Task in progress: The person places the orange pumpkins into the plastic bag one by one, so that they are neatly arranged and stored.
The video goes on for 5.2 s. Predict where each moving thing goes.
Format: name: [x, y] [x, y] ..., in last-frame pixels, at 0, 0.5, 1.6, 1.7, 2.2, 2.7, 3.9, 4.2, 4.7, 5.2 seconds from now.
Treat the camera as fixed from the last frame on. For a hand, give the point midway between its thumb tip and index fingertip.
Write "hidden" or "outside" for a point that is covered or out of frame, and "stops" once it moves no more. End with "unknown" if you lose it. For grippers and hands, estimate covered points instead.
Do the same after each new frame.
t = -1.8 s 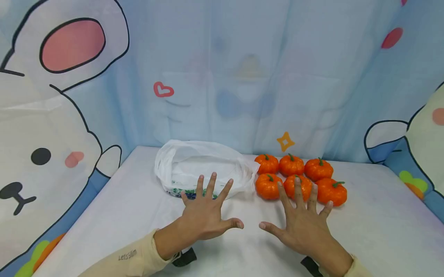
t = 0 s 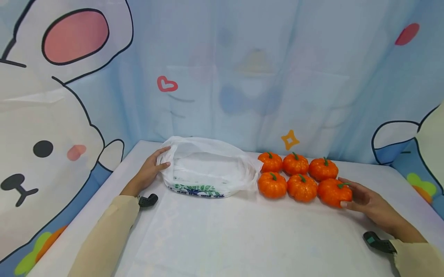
small orange pumpkin: [334, 193] [350, 190] [290, 166] [270, 163] [197, 158] [188, 155] stops
right hand: [347, 188] [360, 185] [304, 163] [285, 161] [213, 156] [204, 154] [225, 161] [295, 155] [349, 164] [340, 167]

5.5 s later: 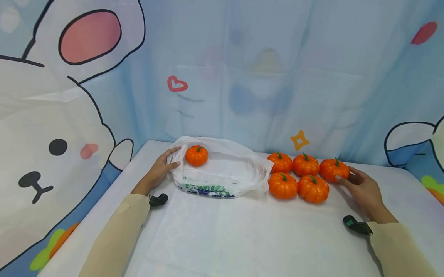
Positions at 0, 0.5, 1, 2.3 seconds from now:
small orange pumpkin: [334, 171] [342, 158] [311, 147] [217, 157]
right hand: [354, 170] [361, 161] [332, 149] [235, 156]

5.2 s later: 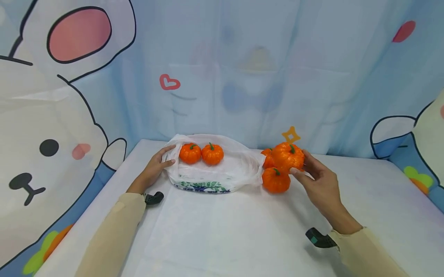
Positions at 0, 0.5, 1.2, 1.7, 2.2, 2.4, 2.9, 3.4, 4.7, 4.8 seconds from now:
small orange pumpkin: [287, 157] [234, 151] [236, 155] stops
small orange pumpkin: [275, 180] [275, 180] [275, 180] [275, 180] [275, 180] [275, 180] [274, 180] [277, 176] [190, 168] [189, 168]
right hand: [307, 157] [254, 150] [253, 154] [253, 153] [275, 160] [292, 170] [289, 178] [293, 174] [208, 165] [206, 165]

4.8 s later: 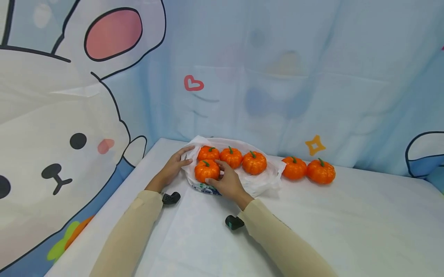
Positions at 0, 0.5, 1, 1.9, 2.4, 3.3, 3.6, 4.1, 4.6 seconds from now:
small orange pumpkin: [321, 172] [321, 172] [321, 172] [321, 172] [320, 171] [320, 147] [267, 150] [230, 170] [227, 173]
right hand: [224, 169] [224, 168] [289, 148] [338, 168] [338, 170] [336, 148] [286, 152] [248, 168] [246, 172]

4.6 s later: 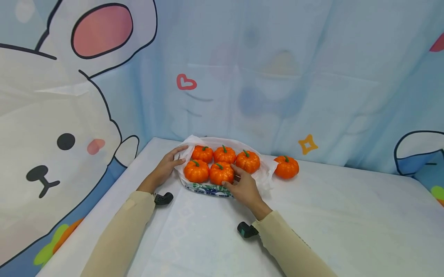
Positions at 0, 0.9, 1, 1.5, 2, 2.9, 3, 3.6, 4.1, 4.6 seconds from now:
small orange pumpkin: [286, 167] [286, 167] [286, 167] [287, 167] [286, 168] [249, 166] [249, 172] [249, 177] stops
right hand: [239, 172] [306, 146] [309, 150] [304, 163] [302, 165] [268, 165] [266, 170] [265, 175] stops

